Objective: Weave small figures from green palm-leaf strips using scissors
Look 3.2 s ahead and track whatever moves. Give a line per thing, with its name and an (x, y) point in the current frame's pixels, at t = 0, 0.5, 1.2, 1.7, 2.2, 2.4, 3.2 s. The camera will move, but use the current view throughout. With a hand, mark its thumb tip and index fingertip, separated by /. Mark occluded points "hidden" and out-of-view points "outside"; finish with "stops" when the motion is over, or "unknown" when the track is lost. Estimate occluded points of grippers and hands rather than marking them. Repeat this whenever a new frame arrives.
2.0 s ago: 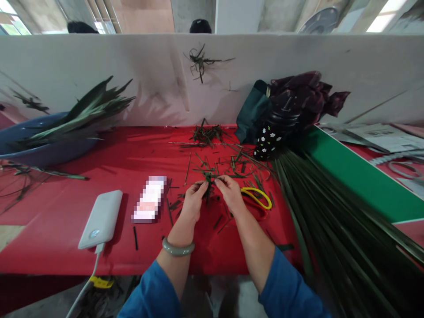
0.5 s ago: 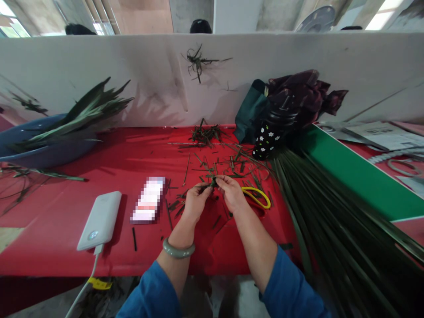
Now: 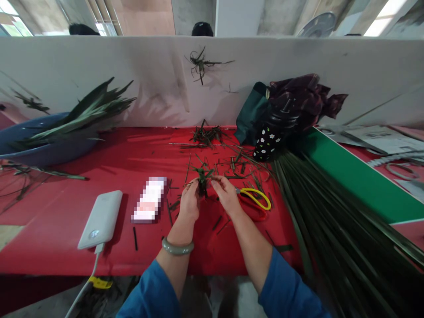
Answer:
left hand: (199, 180)/(202, 178) (205, 183)/(207, 178) (211, 186)/(207, 178) (203, 184)/(202, 182) (199, 181)/(197, 179) (203, 182)/(198, 176) (205, 184)/(205, 183)
right hand: (213, 182)/(211, 178) (211, 185)/(210, 185) (213, 185)/(212, 184) (219, 178)/(218, 177) (208, 187)/(206, 184) (210, 187)/(206, 186) (209, 185)/(207, 190)

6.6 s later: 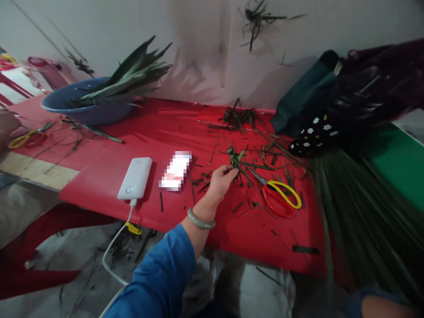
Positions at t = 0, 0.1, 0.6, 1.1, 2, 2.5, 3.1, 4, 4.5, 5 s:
small woven green palm-leaf figure: (235, 161) (236, 160) (236, 161) (234, 158) (241, 163) (240, 163) (236, 161) (239, 159) (245, 161) (241, 164)

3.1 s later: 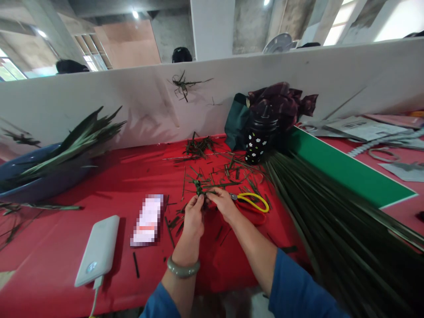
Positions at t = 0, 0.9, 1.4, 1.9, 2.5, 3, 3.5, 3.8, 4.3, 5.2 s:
small woven green palm-leaf figure: (201, 189) (203, 186) (209, 186) (206, 190) (204, 193) (204, 190) (203, 191) (202, 192) (205, 191) (207, 197)
right hand: (207, 194)/(206, 196) (207, 195)/(207, 197) (209, 193)/(208, 194) (206, 196)/(207, 198) (204, 197)/(207, 199) (204, 197)/(207, 199) (209, 196)/(207, 197) (209, 196)/(207, 197) (209, 196)/(207, 198) (209, 205)/(210, 206)

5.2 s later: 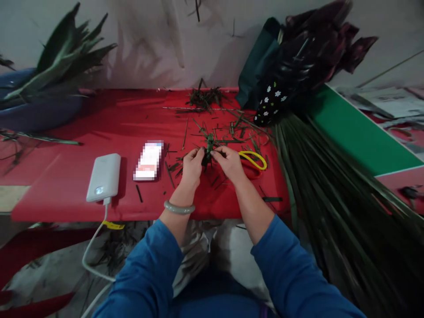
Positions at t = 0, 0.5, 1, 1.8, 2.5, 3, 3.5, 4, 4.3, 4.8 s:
small woven green palm-leaf figure: (209, 145) (207, 177) (211, 187) (208, 194) (203, 194) (204, 194) (204, 194) (206, 193) (205, 195) (202, 195)
left hand: (204, 149)/(206, 154) (202, 181)/(202, 184) (203, 188)/(201, 194) (214, 208)/(212, 203) (209, 207)/(208, 201) (209, 203)/(208, 200) (210, 204)/(209, 200) (211, 203)/(209, 199) (211, 206)/(209, 201) (208, 205)/(207, 201)
right hand: (211, 152)/(211, 155) (211, 182)/(210, 182) (215, 189)/(213, 189) (214, 200)/(212, 197) (225, 200)/(222, 195) (248, 228)/(245, 222) (257, 242)/(270, 222) (300, 227)/(300, 215) (232, 220)/(233, 203) outside/(267, 265)

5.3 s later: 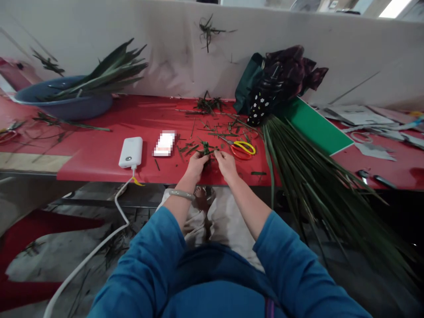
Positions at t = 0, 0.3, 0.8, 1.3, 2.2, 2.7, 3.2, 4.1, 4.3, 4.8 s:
small woven green palm-leaf figure: (207, 150) (210, 143) (208, 139) (208, 141) (211, 139) (210, 138) (210, 138) (217, 140) stops
scissors with yellow and red handles: (240, 148) (240, 148) (240, 148) (240, 148) (240, 148) (240, 148) (240, 143) (253, 152) (252, 151) (257, 150)
left hand: (212, 155)/(208, 153) (213, 150)/(211, 147) (210, 145)/(209, 144) (204, 141)/(206, 145) (208, 141)/(210, 144) (209, 142)/(210, 145) (209, 142)/(210, 145) (215, 145)/(215, 149) stops
right hand: (216, 151)/(215, 159) (215, 144)/(213, 146) (212, 142)/(210, 144) (212, 143)/(210, 144) (215, 141)/(214, 143) (231, 139)/(229, 140) (242, 147)/(242, 141) (252, 159)/(244, 151) (250, 159)/(243, 152) (255, 158)/(247, 151)

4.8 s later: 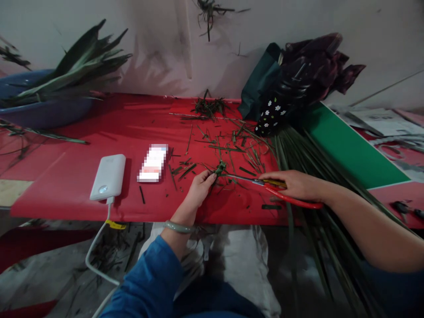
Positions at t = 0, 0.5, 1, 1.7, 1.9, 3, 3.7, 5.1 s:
small woven green palm-leaf figure: (220, 168) (220, 168) (221, 168) (221, 169) (221, 169) (222, 169) (222, 169) (209, 163)
scissors with yellow and red handles: (273, 185) (269, 187) (265, 188) (267, 189) (266, 189) (271, 191) (269, 191) (263, 183)
left hand: (217, 174)/(216, 179) (217, 174)/(217, 179) (218, 175)/(217, 180) (218, 175)/(217, 180) (218, 175)/(217, 179) (218, 176)/(218, 180) (218, 176)/(218, 179) (208, 170)/(209, 174)
right hand: (270, 197)/(257, 180) (267, 199)/(255, 180) (264, 200)/(253, 182) (266, 202)/(253, 183) (265, 202)/(253, 184) (270, 205)/(257, 185) (268, 201)/(255, 184) (258, 191)/(252, 177)

